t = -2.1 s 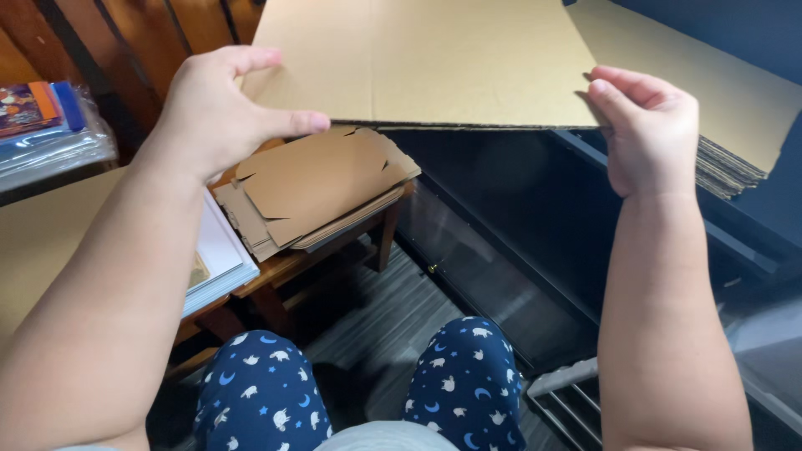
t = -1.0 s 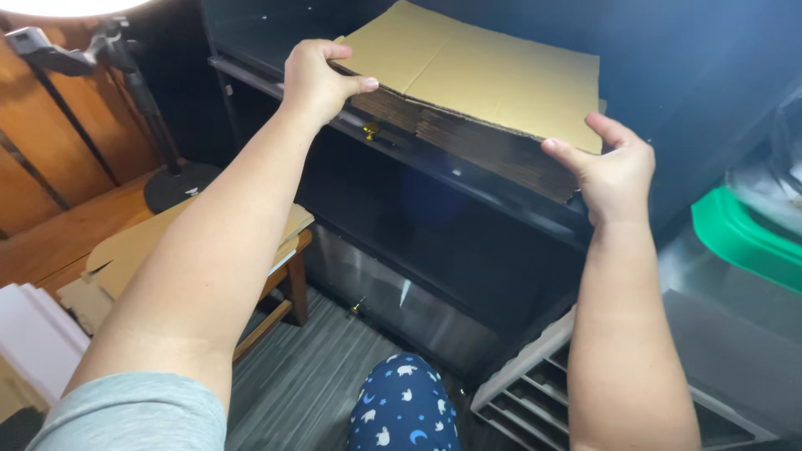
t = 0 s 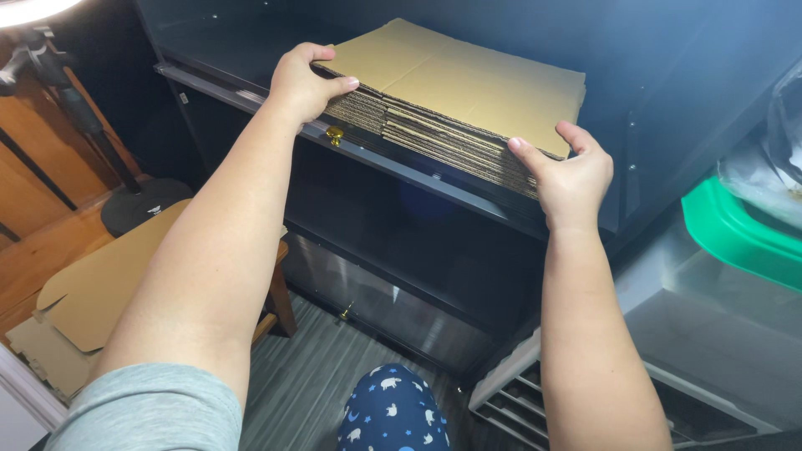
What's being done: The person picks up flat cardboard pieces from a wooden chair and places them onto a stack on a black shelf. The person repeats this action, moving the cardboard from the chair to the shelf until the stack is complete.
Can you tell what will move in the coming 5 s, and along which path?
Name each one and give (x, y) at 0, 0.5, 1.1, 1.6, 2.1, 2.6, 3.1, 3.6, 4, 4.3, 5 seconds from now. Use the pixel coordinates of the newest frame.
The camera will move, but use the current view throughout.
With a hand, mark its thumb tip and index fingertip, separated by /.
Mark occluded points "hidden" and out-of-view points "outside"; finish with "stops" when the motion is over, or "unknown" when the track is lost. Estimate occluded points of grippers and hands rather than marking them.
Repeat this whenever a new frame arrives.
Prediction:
left hand: (356, 84)/(334, 54) (356, 91)/(337, 64) (357, 95)/(338, 69) (356, 95)/(338, 71) (356, 95)/(337, 73) (356, 95)/(339, 73) (339, 114)/(310, 74) (181, 252)/(169, 232) outside outside outside
right hand: (514, 140)/(559, 126) (512, 150)/(557, 134) (515, 154)/(557, 141) (514, 157)/(554, 141) (514, 155)/(553, 142) (515, 157)/(555, 144) (526, 154)/(565, 136) (303, 180)/(311, 168) (128, 282)/(130, 270) (12, 391)/(13, 371) outside

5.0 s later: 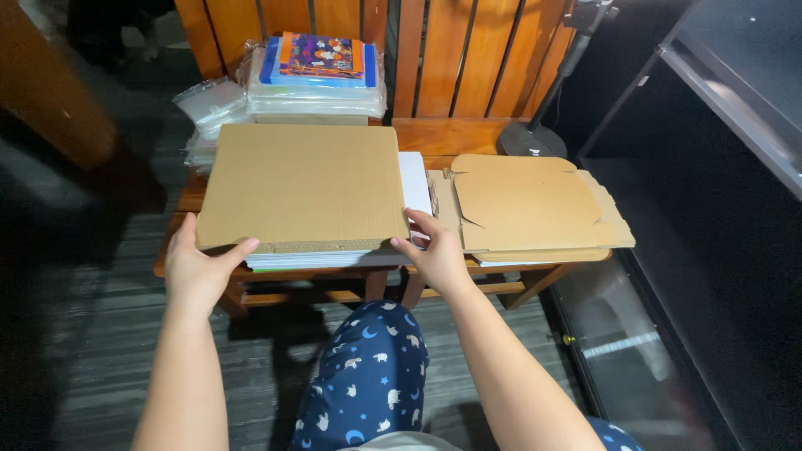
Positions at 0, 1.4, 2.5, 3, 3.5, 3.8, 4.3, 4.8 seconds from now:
bundle of flat cardboard pieces: (305, 188) (306, 188) (507, 169) (556, 185) (558, 192) stops
left hand: (256, 242)/(191, 217) (216, 220)/(215, 212) (430, 184)/(412, 176) (482, 187)/(465, 175) (484, 203)/(459, 179) (479, 209)/(456, 184) stops
right hand: (391, 244)/(408, 211) (401, 223)/(410, 217) (590, 227)/(601, 222) (618, 245)/(627, 241) (602, 258)/(623, 252) (594, 263)/(615, 254) (595, 267)/(620, 256) (595, 271)/(620, 262)

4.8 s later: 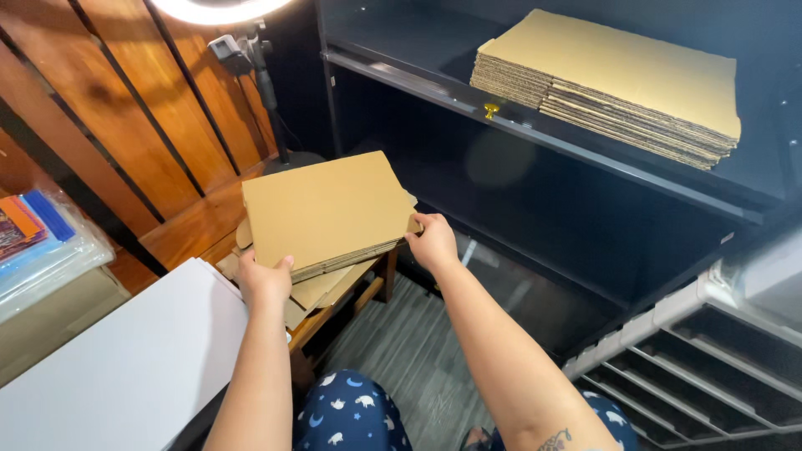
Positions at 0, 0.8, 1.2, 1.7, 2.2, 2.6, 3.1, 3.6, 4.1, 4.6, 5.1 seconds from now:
bundle of flat cardboard pieces: (328, 215) (342, 212) (355, 210) stops
flat cardboard piece: hidden (330, 207) (330, 209) (331, 210) (341, 209) (343, 179) (370, 129) (355, 138) (445, 62) (600, 26) (638, 40)
left hand: (292, 260)/(257, 255) (302, 263)/(257, 250) (303, 269)/(260, 252) (301, 270)/(259, 252) (299, 267)/(260, 253) (293, 238)/(259, 222) (305, 158)/(278, 148) (292, 198)/(264, 189) (366, 110)/(341, 98) (512, 44)/(500, 35) (548, 51)/(542, 35)
right hand: (406, 237)/(415, 218) (406, 232)/(414, 210) (410, 234)/(416, 214) (418, 224)/(421, 211) (420, 225)/(427, 208) (437, 191)/(443, 176) (488, 127)/(484, 121) (463, 157)/(469, 135) (563, 100)/(578, 78) (697, 89)/(723, 79) (708, 99)/(737, 89)

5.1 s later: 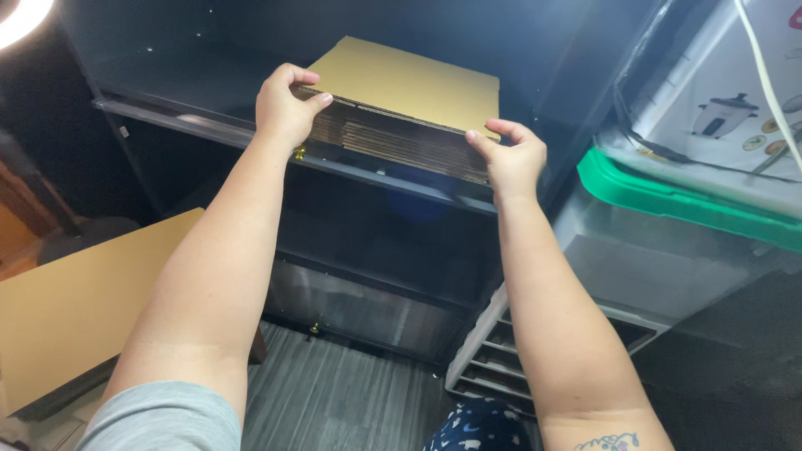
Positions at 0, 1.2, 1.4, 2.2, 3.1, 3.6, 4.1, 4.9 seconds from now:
flat cardboard piece: (403, 85) (398, 97) (398, 96) (401, 96) (386, 114) stops
flat cardboard piece: (81, 296) (81, 296) (81, 296) (81, 296) (81, 296) (81, 296) (69, 324) (85, 326)
left hand: (328, 97)/(318, 82) (330, 113)/(322, 102) (324, 113)/(322, 105) (312, 119)/(319, 107) (145, 294)/(112, 274) (45, 411)/outside (62, 414)/(1, 406) (84, 416)/(23, 410)
right hand: (469, 133)/(488, 123) (458, 150)/(472, 143) (458, 151)/(472, 145) (463, 152)/(470, 145) (372, 191)/(371, 185) (255, 293)/(256, 269) (248, 302)/(251, 277) (262, 302)/(271, 280)

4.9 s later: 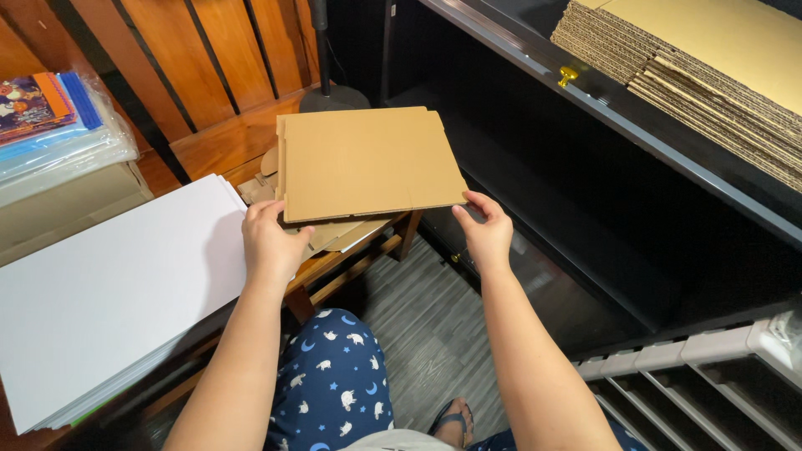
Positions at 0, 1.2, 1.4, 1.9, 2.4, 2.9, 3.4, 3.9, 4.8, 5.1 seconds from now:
flat cardboard piece: (370, 163) (385, 170) (384, 170) (383, 170) (389, 122) (554, 2) outside outside (767, 28) (767, 26)
left hand: (311, 231)/(281, 207) (333, 230)/(286, 199) (330, 229)/(286, 201) (323, 223)/(284, 197) (303, 192)/(250, 159) (408, 58)/(357, 14) outside outside (642, 15)/outside (628, 14)/(629, 2)
right hand: (453, 209)/(468, 193) (458, 223)/(480, 199) (459, 221)/(480, 198) (459, 220)/(478, 197) (501, 177)/(526, 148) (702, 101)/(738, 72) outside outside outside outside

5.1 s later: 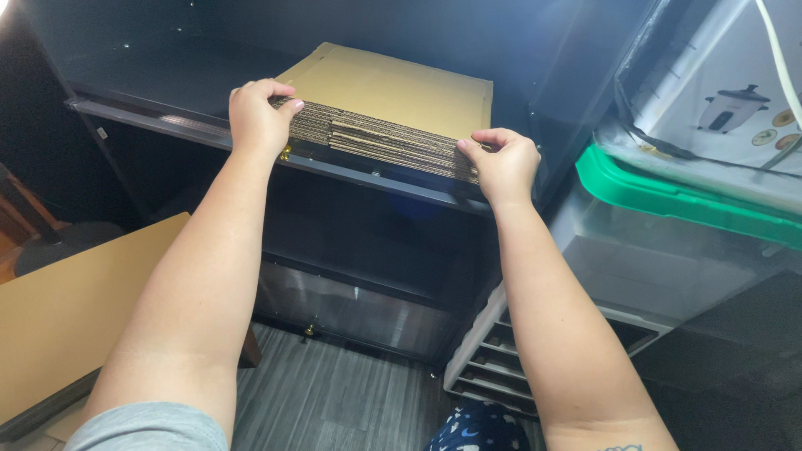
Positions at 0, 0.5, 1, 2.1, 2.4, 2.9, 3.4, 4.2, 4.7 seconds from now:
flat cardboard piece: (70, 306) (70, 306) (70, 306) (70, 306) (70, 306) (70, 306) (56, 332) (44, 341) (67, 346)
left hand: (299, 100)/(295, 91) (286, 99)/(290, 92) (290, 116)/(292, 96) (291, 223)/(280, 189) (177, 326)/(162, 309) (33, 415)/outside (38, 429)/(4, 416) (47, 430)/outside (57, 435)/(5, 433)
right hand: (460, 142)/(473, 138) (469, 146)/(472, 140) (472, 149)/(475, 137) (459, 167)/(466, 148) (370, 207)/(368, 198) (246, 302)/(242, 278) (224, 314)/(229, 289) (230, 312)/(241, 286) (255, 305)/(259, 286)

